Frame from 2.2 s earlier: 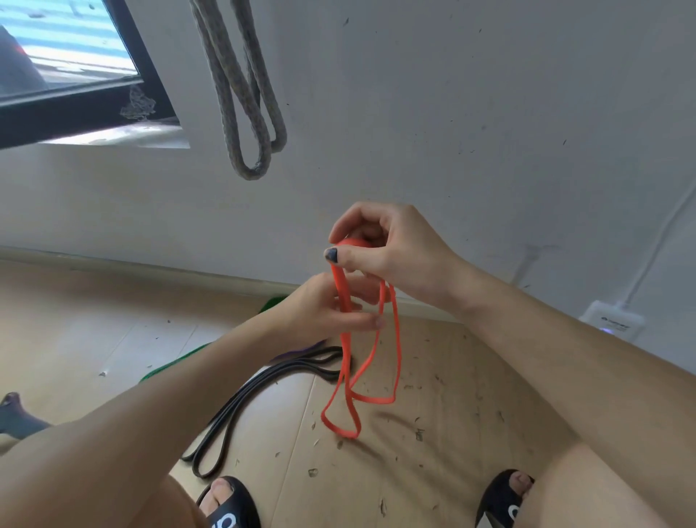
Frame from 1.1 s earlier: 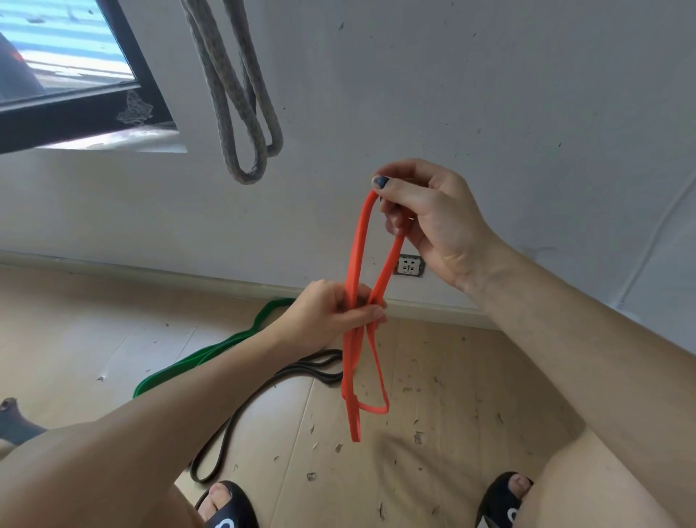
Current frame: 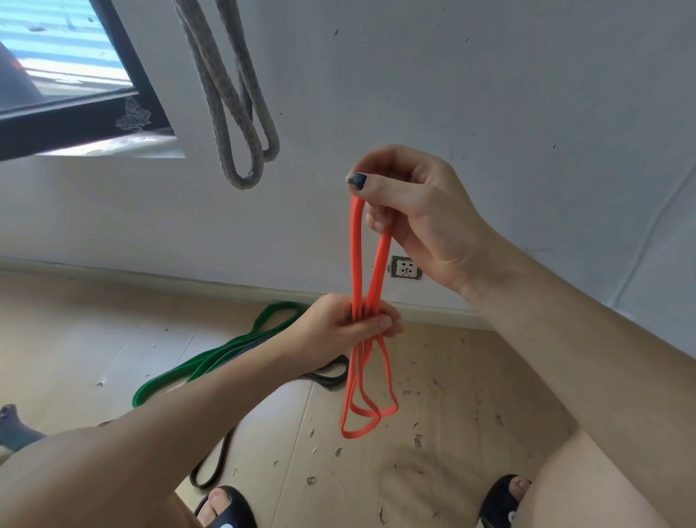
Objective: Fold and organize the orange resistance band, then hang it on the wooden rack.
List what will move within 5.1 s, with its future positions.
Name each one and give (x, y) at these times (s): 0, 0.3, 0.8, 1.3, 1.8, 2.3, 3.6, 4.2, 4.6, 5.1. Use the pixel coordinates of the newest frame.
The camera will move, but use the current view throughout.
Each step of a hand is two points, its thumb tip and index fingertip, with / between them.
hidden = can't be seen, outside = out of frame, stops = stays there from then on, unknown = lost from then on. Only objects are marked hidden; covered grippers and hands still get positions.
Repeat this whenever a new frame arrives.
orange resistance band: (365, 302) (370, 303) (367, 307) (339, 364) (331, 339) (355, 304) (362, 292) (365, 290) (360, 277) (371, 269)
left hand: (381, 317)/(391, 317) (384, 331)/(377, 349) (370, 320)/(364, 336) (359, 330)/(351, 350) (343, 331)/(340, 341) (335, 325)/(332, 321) (336, 320)/(326, 321) (363, 334)/(364, 335) (355, 315)/(354, 318) (348, 308)/(347, 302)
right hand: (353, 188)/(355, 186) (392, 164)/(394, 158) (451, 225)/(450, 226) (321, 288)/(334, 315) (316, 299)/(324, 302) (338, 303)/(351, 295) (349, 298)/(361, 292) (350, 294)/(360, 287) (367, 265)/(371, 259) (388, 252)/(395, 250)

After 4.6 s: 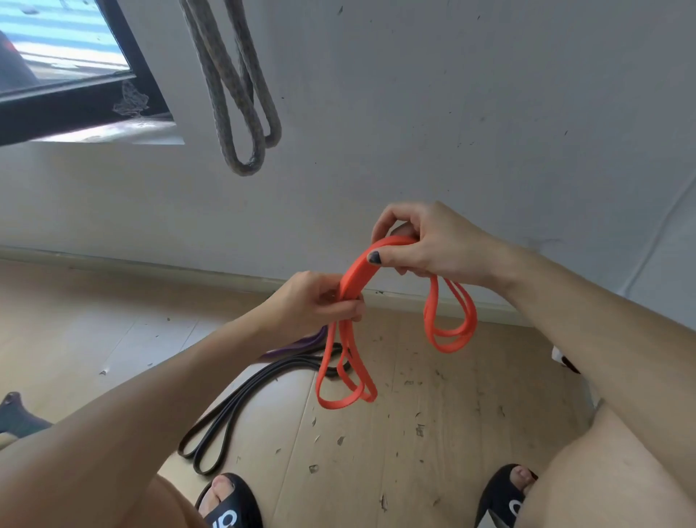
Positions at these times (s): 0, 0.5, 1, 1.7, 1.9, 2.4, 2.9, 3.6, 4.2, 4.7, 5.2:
orange resistance band: (364, 267) (376, 259) (374, 257) (377, 264) (378, 258) (390, 248) (383, 237) (374, 241) (374, 237) (380, 223) (367, 43)
left hand: (359, 306)/(358, 309) (352, 298)/(351, 292) (341, 296)/(338, 293) (341, 305)/(348, 307) (339, 311)/(350, 310) (361, 303)/(350, 300) (377, 309)/(365, 303) (377, 316)/(375, 306) (386, 314)/(379, 307) (357, 286)/(347, 289) (305, 68)/(303, 90)
right hand: (372, 254)/(376, 248) (394, 241)/(401, 239) (402, 240)/(404, 242) (400, 236)/(401, 241) (389, 235)/(392, 243) (384, 229)/(389, 237) (383, 219)/(387, 229) (376, 221)/(381, 231) (379, 211)/(384, 224) (407, 185)/(410, 198) (451, 27)/(447, 60)

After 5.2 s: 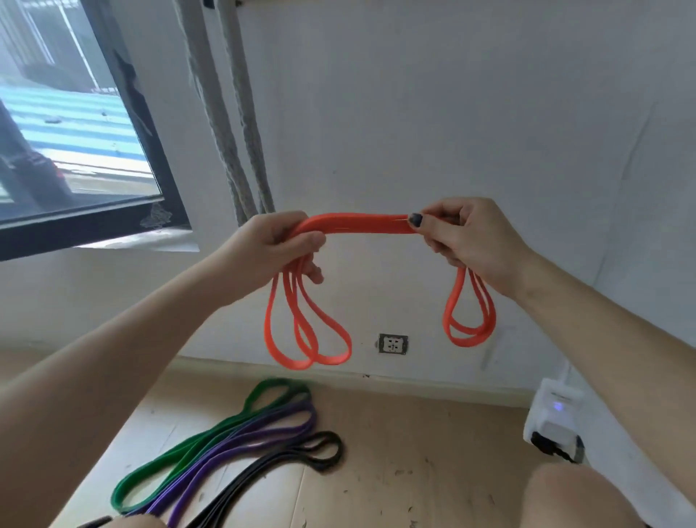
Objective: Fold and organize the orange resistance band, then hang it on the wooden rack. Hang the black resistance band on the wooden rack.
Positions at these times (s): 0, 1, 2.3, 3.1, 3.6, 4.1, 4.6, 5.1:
orange resistance band: (359, 223) outside outside outside outside stops
left hand: (320, 238)/(316, 247) outside outside outside outside outside (203, 405)/(203, 399) (239, 496)/(224, 490)
right hand: (411, 218)/(410, 232) outside outside outside outside outside (265, 372)/(268, 367) (280, 467)/(277, 446)

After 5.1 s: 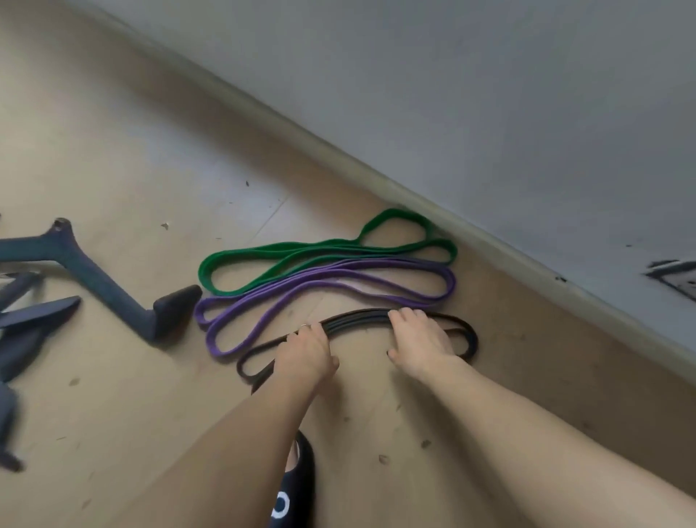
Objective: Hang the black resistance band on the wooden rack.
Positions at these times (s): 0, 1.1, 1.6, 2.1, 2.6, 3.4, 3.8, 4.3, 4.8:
black resistance band: (357, 319) outside hidden hidden hidden hidden hidden hidden hidden
left hand: (333, 352)/(317, 331) (457, 355)/(460, 258) unknown
right hand: (389, 344)/(390, 312) outside unknown

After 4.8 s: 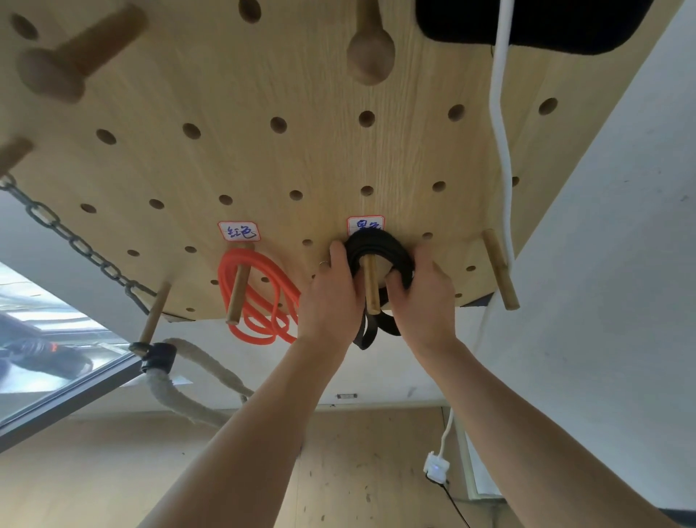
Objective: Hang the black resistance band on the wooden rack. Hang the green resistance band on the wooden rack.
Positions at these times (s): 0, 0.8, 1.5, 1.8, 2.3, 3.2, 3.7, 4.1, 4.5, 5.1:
black resistance band: (376, 248) (373, 256) (371, 257) (370, 257) (385, 269) stops
green resistance band: (276, 428) (276, 428) (276, 428) (276, 428) (276, 428) (276, 428) (276, 428) (240, 454) (235, 456) (204, 468)
left hand: (356, 268)/(342, 256) (354, 287)/(351, 306) (347, 293)/(346, 317) (367, 294)/(349, 318) (326, 335)/(320, 342) (216, 527)/(212, 515) (216, 494)/(210, 484) (237, 465)/(228, 458) (230, 464)/(226, 462) (189, 484)/(182, 480)
right hand: (401, 270)/(406, 264) (405, 283)/(411, 277) (387, 294)/(398, 286) (378, 297)/(401, 285) (382, 326)/(412, 316) (257, 492)/(256, 480) (244, 460)/(244, 449) (237, 458)/(239, 450) (241, 452)/(237, 453) (205, 477)/(206, 473)

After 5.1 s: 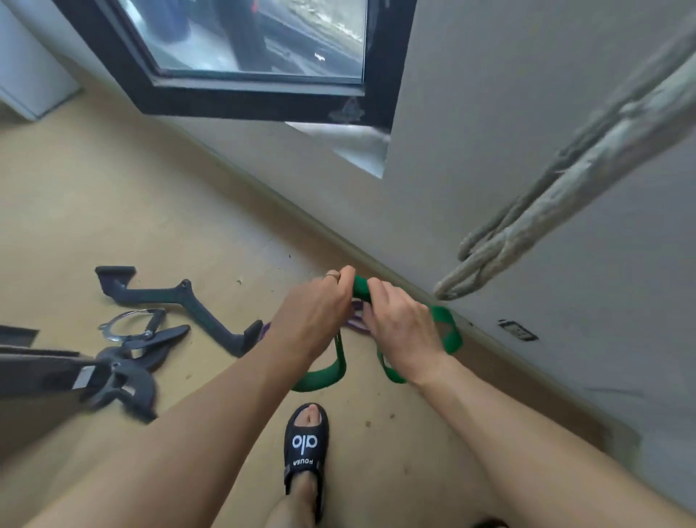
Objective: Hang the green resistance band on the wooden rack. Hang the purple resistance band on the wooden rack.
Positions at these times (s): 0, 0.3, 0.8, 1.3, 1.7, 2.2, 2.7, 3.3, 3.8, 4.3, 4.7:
green resistance band: (361, 291) (434, 335) outside outside outside outside outside outside outside outside hidden
left hand: (346, 297)/(341, 286) (450, 348)/(439, 317) unknown
right hand: (368, 304)/(374, 300) (472, 382)/(468, 338) unknown

